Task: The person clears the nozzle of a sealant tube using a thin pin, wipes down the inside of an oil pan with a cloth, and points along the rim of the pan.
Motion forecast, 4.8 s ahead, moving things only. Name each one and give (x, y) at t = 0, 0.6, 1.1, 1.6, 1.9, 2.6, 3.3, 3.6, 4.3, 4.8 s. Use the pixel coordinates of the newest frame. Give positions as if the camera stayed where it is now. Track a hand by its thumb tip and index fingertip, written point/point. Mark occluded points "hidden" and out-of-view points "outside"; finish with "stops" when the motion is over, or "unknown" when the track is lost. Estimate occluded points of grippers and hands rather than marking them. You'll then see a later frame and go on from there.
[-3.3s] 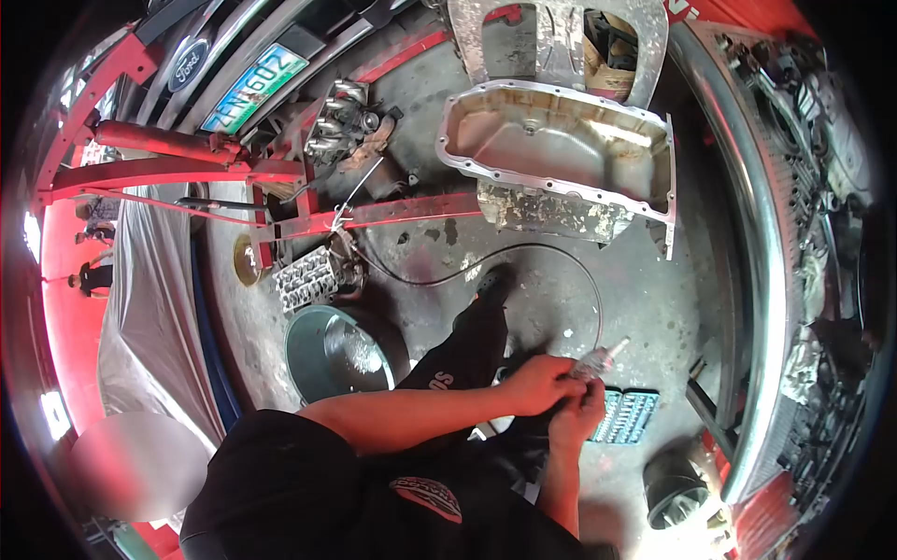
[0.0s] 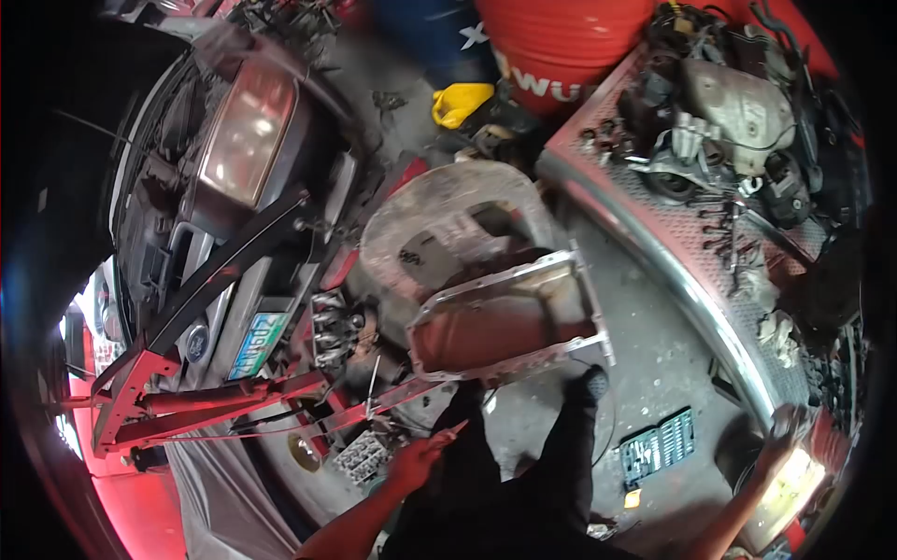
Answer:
sealant tube with nozzle: (443, 438) (383, 440) (398, 458) (410, 461) (408, 454) (381, 432) (398, 446) (428, 458) (429, 452) (403, 446)
dirty white cloth: (793, 419) (395, 315) (391, 358) (568, 342) (599, 340) (422, 299) (539, 257) (592, 329) (518, 385) (549, 278)
left hand: (438, 457)/(437, 446) (384, 451)/(381, 452) (399, 469)/(399, 468) (410, 471)/(408, 471) (408, 465)/(404, 466) (380, 441)/(381, 435) (399, 454)/(401, 453) (428, 468)/(428, 456) (430, 456)/(426, 458) (408, 455)/(407, 447)
right hand: (777, 424)/(783, 414) (411, 327)/(405, 312) (397, 372)/(393, 362) (576, 360)/(564, 346) (614, 345)/(607, 332) (431, 310)/(430, 295) (549, 271)/(537, 255) (607, 341)/(594, 327) (528, 398)/(517, 384) (550, 298)/(546, 277)

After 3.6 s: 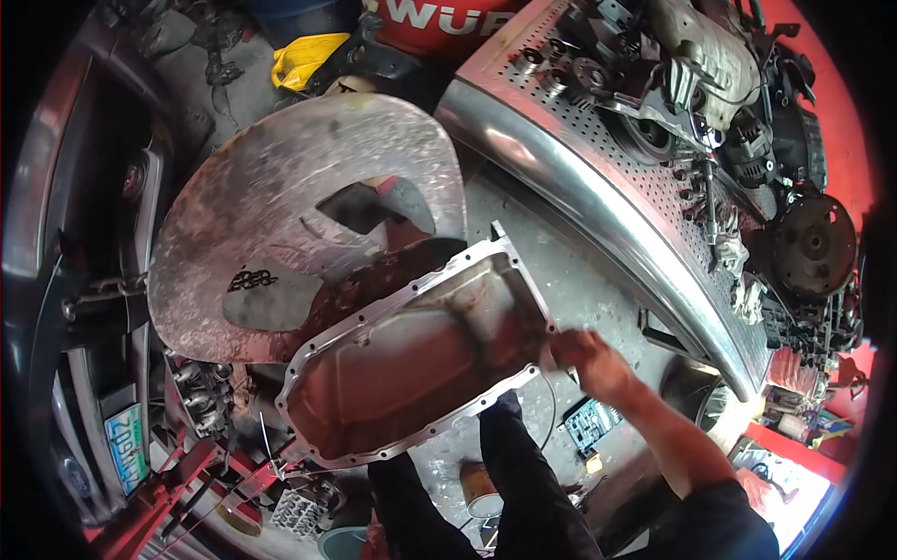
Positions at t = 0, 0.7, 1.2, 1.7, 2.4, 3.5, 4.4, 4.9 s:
sealant tube with nozzle: (376, 532) (374, 530) (341, 532) (334, 537) (341, 537) (358, 531) (338, 530) (344, 532)
dirty white cloth: (552, 351) (469, 455) (467, 284) (487, 308) (367, 347) (595, 473) (346, 387) (349, 403)
left hand: (382, 543)/(374, 531) (379, 537)/(375, 538) (353, 542)/(347, 531) (340, 543)/(340, 536) (348, 547)/(347, 547) (367, 541)/(364, 543) (346, 541)/(345, 542) (352, 542)/(350, 543)
right hand: (578, 363)/(556, 349) (488, 467)/(467, 456) (475, 314)/(463, 283) (492, 329)/(494, 308) (370, 374)/(367, 349) (608, 462)/(598, 458) (344, 410)/(340, 399) (357, 418)/(344, 414)

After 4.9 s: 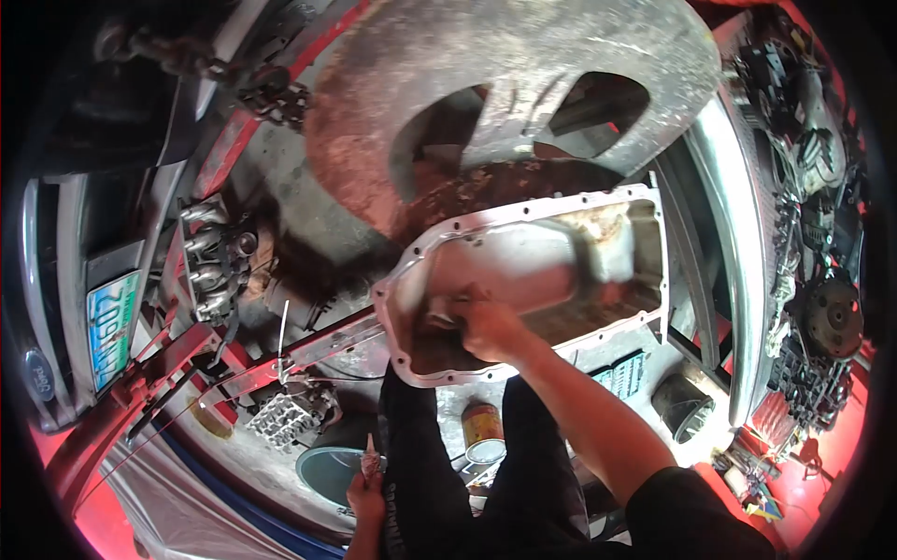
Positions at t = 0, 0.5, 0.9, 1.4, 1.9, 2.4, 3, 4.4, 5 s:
sealant tube with nozzle: (370, 462) (376, 461) (377, 463) (433, 450) (595, 428) hidden hidden hidden hidden
dirty white cloth: (448, 308) (548, 256) (522, 317) (788, 272) hidden hidden hidden hidden hidden
air blow gun with long nozzle and hose: (283, 368) (283, 368) (283, 368) (283, 368) (283, 368) (283, 374) (274, 451) (570, 466) (439, 468)
left hand: (379, 475)/(374, 475) (383, 473)/(379, 476) (382, 472)/(384, 460) (442, 466)/(440, 455) (474, 478)/(458, 464) (298, 375)/(297, 372) (297, 482)/(281, 457) (563, 525)/(553, 510) (427, 535)/(392, 522)
right hand: (455, 328)/(438, 321) (551, 288)/(541, 280) (548, 320)/(539, 300) (782, 291)/(796, 269) (581, 430)/(577, 425) (571, 452)/(581, 458) (555, 443)/(556, 433) (604, 231)/(605, 211) (550, 288)/(554, 278)

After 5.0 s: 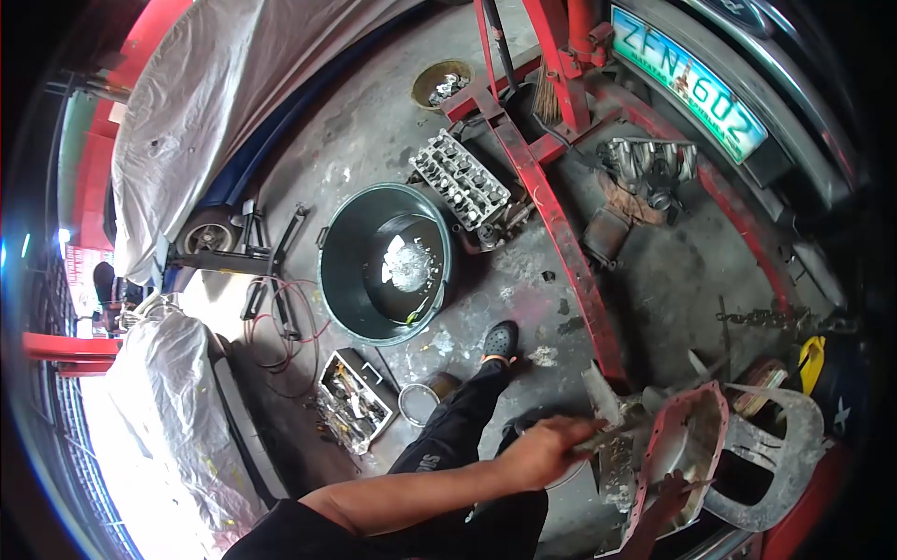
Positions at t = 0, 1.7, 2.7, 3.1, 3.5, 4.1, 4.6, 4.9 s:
sealant tube with nozzle: hidden hidden (497, 522) (361, 467) (381, 488) (371, 490) stops
air blow gun with long nozzle and hose: (603, 437) (584, 274) stops

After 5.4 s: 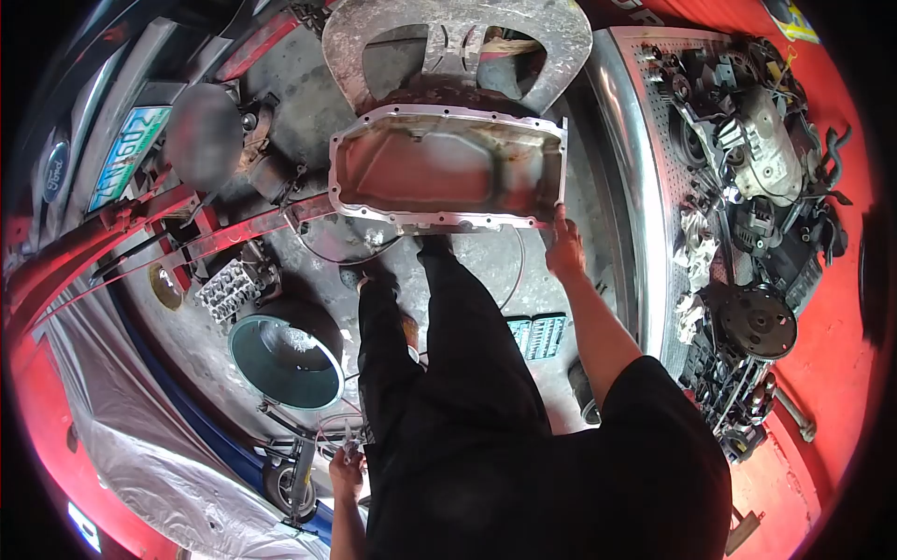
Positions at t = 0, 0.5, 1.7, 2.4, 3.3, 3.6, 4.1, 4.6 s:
sealant tube with nozzle: (350, 447) (350, 448) (316, 438) (233, 401) (293, 413) (296, 409) (303, 400) (296, 381)
left hand: (359, 455)/(358, 453) (360, 452)/(357, 448) (322, 441)/(320, 436) (237, 412)/(239, 409) (298, 420)/(300, 420) (306, 417)/(306, 414) (313, 410)/(311, 400) (307, 397)/(306, 385)
right hand: (559, 244)/(561, 203) (528, 265)/(533, 221) (390, 271)/(391, 218) (313, 241)/(332, 193) (362, 155)/(375, 112) (394, 156)/(399, 108) (459, 156)/(477, 109) (493, 156)/(506, 112)

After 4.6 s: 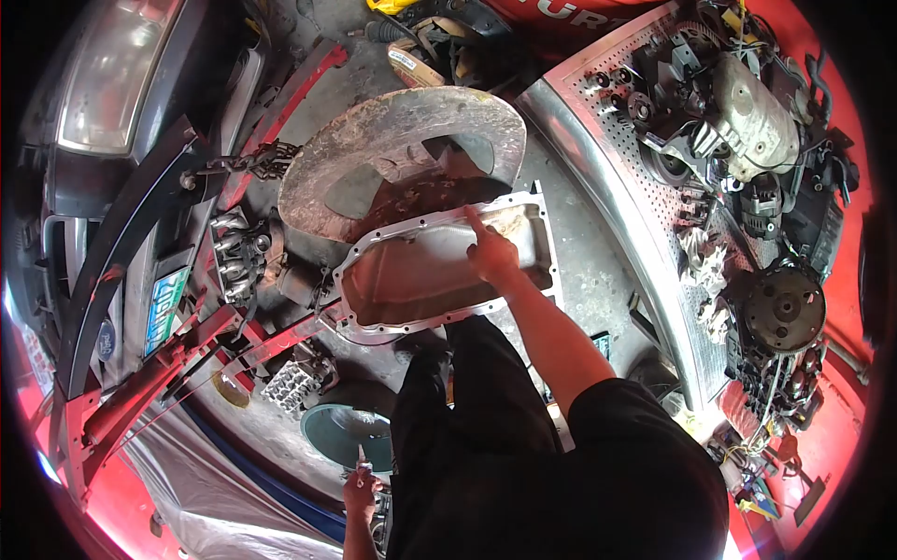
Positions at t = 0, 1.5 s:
left hand: (373, 479)/(371, 470) (495, 506)/(498, 504)
right hand: (475, 250)/(474, 204) (387, 465)/(401, 450)

